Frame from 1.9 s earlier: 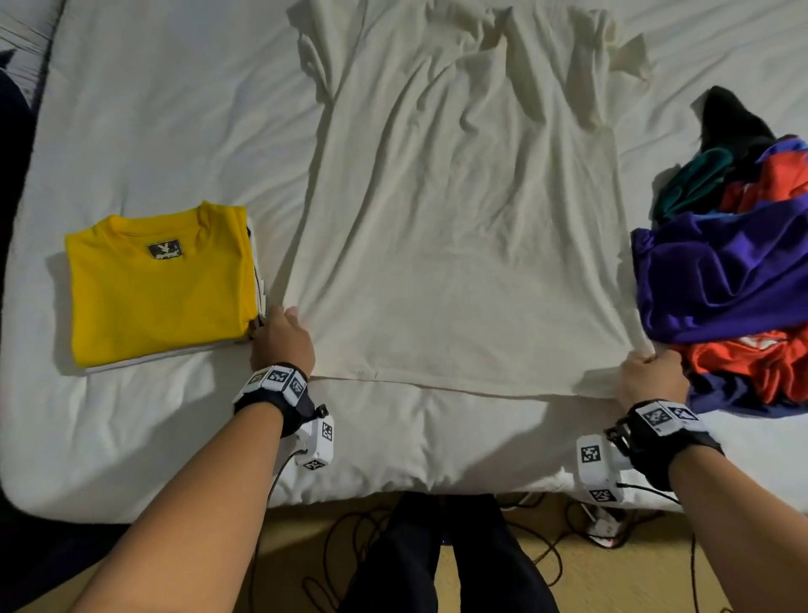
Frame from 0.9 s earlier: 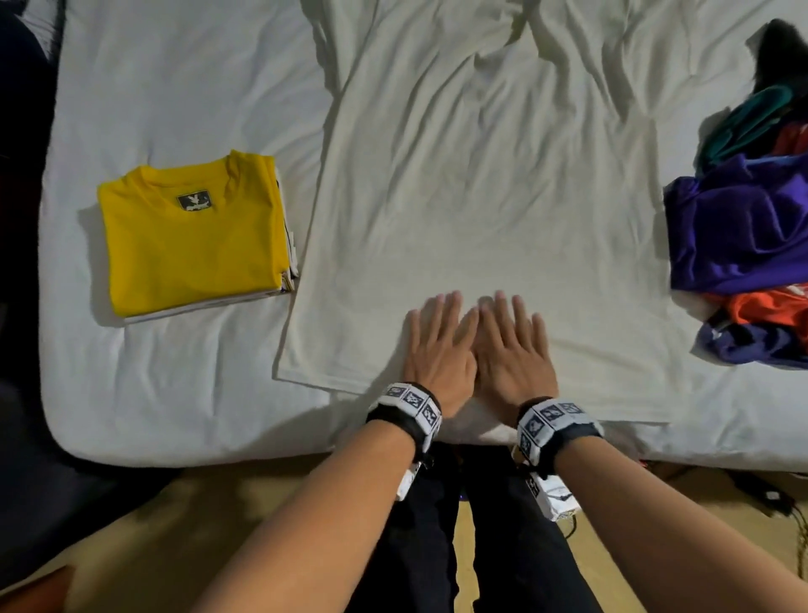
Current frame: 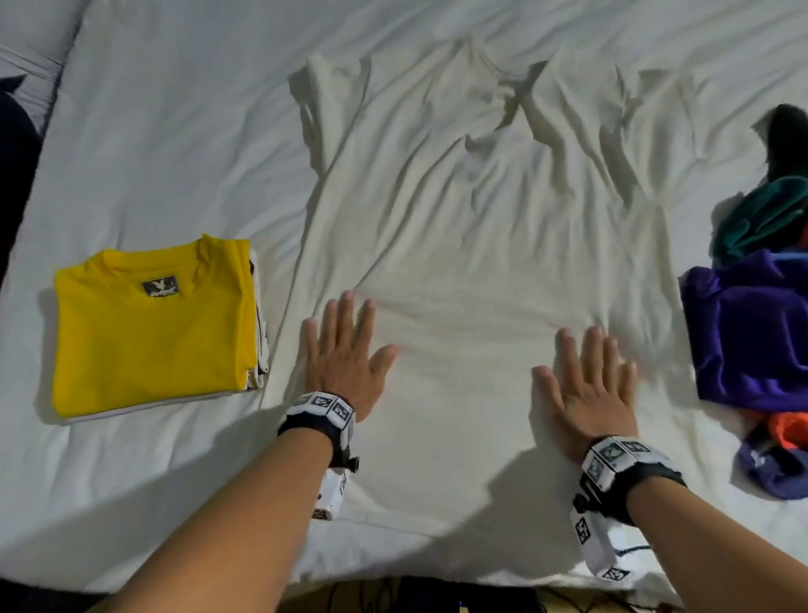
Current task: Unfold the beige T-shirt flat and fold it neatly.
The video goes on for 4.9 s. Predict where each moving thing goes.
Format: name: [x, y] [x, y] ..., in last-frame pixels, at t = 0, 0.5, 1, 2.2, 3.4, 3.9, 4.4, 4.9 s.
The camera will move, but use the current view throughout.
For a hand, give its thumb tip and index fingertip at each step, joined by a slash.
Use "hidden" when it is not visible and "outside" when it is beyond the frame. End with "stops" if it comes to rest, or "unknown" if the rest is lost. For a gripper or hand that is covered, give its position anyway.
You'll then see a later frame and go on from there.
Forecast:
beige T-shirt: [486, 265] [485, 256] [496, 229] [490, 229] [479, 243] [471, 259] [468, 273] [468, 273]
left hand: [386, 343]/[362, 301] [434, 277]/[422, 234] [439, 137]/[425, 106] [529, 99]/[535, 72] [622, 118]/[628, 83] [629, 111]/[629, 76] [607, 133]/[614, 91] [602, 138]/[604, 101]
right hand: [545, 372]/[565, 333] [504, 286]/[517, 247] [565, 123]/[590, 92] [640, 74]/[649, 72] [758, 110]/[754, 146] [750, 127]/[749, 158] [642, 127]/[673, 95] [699, 133]/[740, 111]

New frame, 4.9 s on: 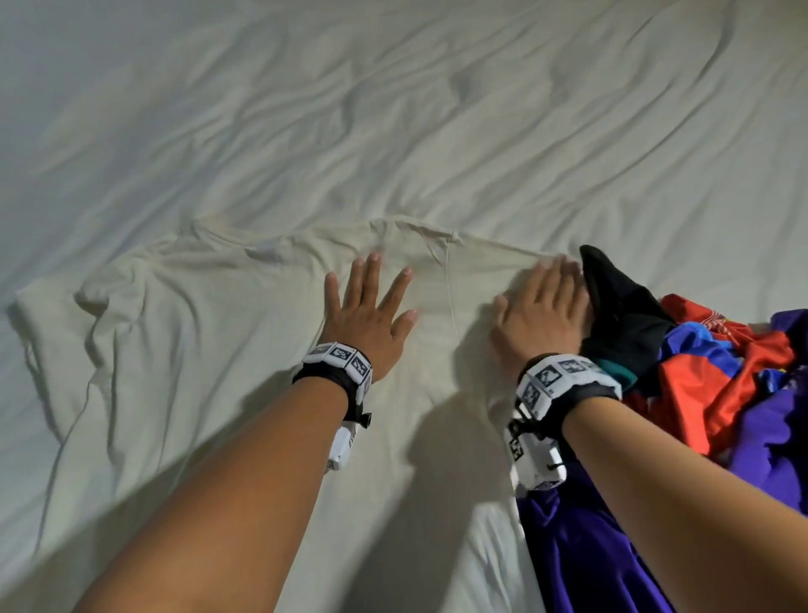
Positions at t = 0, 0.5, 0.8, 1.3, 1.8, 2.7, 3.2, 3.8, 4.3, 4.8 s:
beige T-shirt: [316, 474] [316, 474] [316, 474] [332, 487] [337, 484] [295, 481] [293, 471] [289, 477] [290, 471] [300, 472]
left hand: [410, 307]/[402, 264] [360, 434]/[355, 373] [307, 475]/[293, 423] [83, 562]/[45, 565] [35, 537]/[36, 545] outside/[16, 344] outside outside outside outside
right hand: [502, 295]/[538, 260] [405, 403]/[412, 345] [428, 482]/[446, 426] [292, 559]/[321, 486] [235, 538]/[285, 472] [148, 410]/[193, 356] stops

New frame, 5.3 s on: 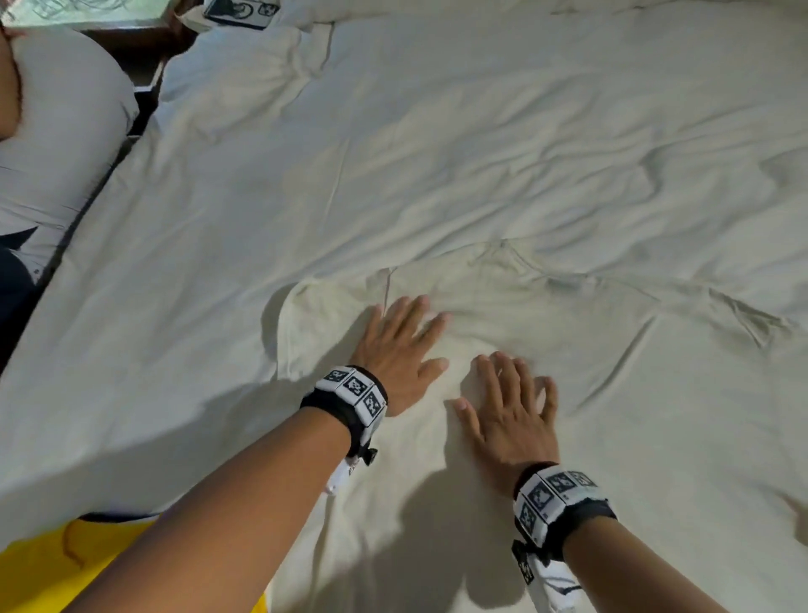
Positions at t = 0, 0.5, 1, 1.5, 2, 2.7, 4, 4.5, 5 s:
beige T-shirt: [537, 512] [537, 512] [537, 512] [537, 512] [537, 512] [537, 512] [537, 512] [537, 512] [511, 514]
left hand: [440, 355]/[440, 309] [482, 300]/[473, 260] [520, 319]/[508, 276] [414, 443]/[377, 416] [395, 504]/[355, 462] outside [549, 406]/[523, 356] [560, 380]/[538, 337] outside/[805, 572]
right hand: [462, 398]/[483, 357] [555, 342]/[565, 301] [622, 348]/[652, 313] [568, 451]/[604, 409] [523, 594]/[552, 525] outside [625, 414]/[650, 370] [662, 368]/[674, 328] outside

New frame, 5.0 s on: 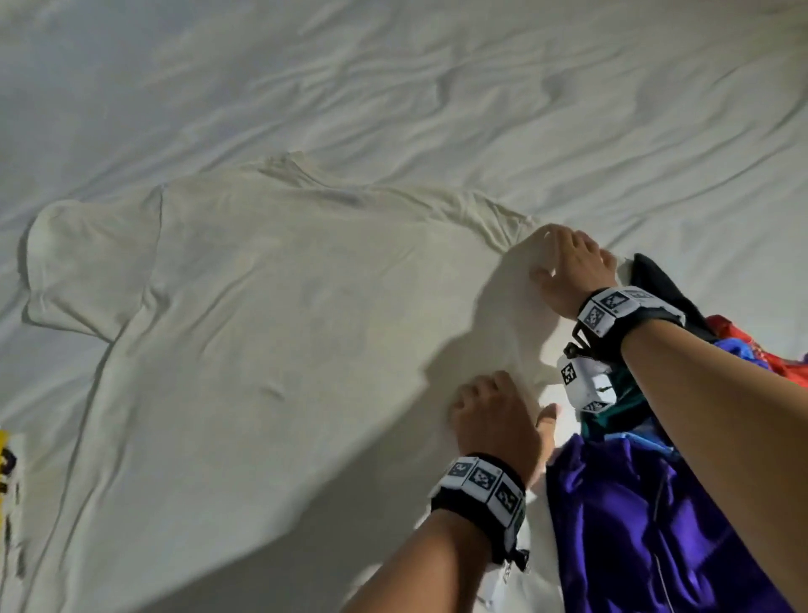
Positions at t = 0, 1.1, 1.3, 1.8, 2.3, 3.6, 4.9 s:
beige T-shirt: [316, 417] [291, 390] [283, 404] [268, 453] [240, 497] [267, 459] [289, 401]
left hand: [564, 431]/[514, 420] [381, 386]/[374, 384] [375, 405]/[367, 386] outside/[329, 600] outside [372, 610]/[380, 535] [408, 346]/[418, 335]
right hand: [541, 268]/[553, 231] [397, 234]/[409, 205] [413, 319]/[420, 295] outside outside [404, 605]/[418, 525] [464, 257]/[472, 260]

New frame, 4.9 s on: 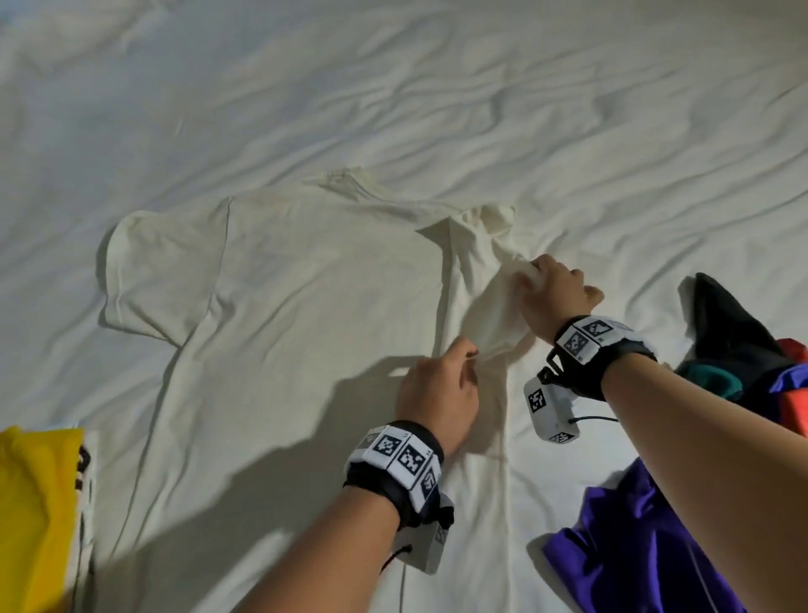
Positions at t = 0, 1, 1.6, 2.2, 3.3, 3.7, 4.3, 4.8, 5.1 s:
beige T-shirt: [347, 411] [343, 419] [340, 415] [345, 408] [353, 393] [353, 386] stops
left hand: [470, 360]/[480, 349] [392, 357]/[387, 344] [394, 340]/[391, 350] [410, 332]/[397, 289] [390, 204]/[399, 193] [394, 184]/[399, 187] [425, 177]/[425, 180] [451, 241]/[452, 218] [443, 246]/[428, 254]
right hand: [522, 272]/[529, 276] [490, 333]/[511, 317] [490, 341]/[498, 342] [502, 234]/[520, 240] [480, 190]/[492, 209] [485, 185]/[498, 193] [479, 205]/[493, 212] [519, 202]/[522, 214] [504, 197]/[509, 210]

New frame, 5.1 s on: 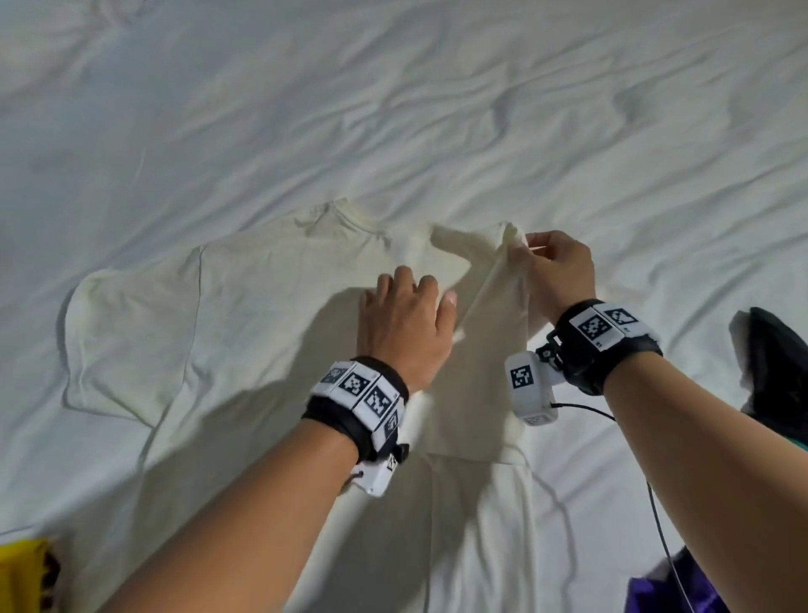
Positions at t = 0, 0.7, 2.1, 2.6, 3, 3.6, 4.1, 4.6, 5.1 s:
beige T-shirt: [347, 474] [342, 485] [346, 462] [377, 492] [392, 493] [371, 587] [378, 575] [384, 575] [381, 560]
left hand: [447, 296]/[429, 300] [429, 399]/[408, 347] [194, 423]/[185, 424] [342, 498]/[318, 470] [371, 522]/[342, 476] outside outside outside [238, 525]/[250, 510]
right hand: [515, 229]/[522, 241] [443, 360]/[463, 301] [192, 268]/[208, 257] [302, 275]/[304, 273] [307, 366]/[314, 335] outside/[312, 601] outside/[333, 602] outside/[327, 570] [309, 507]/[321, 473]

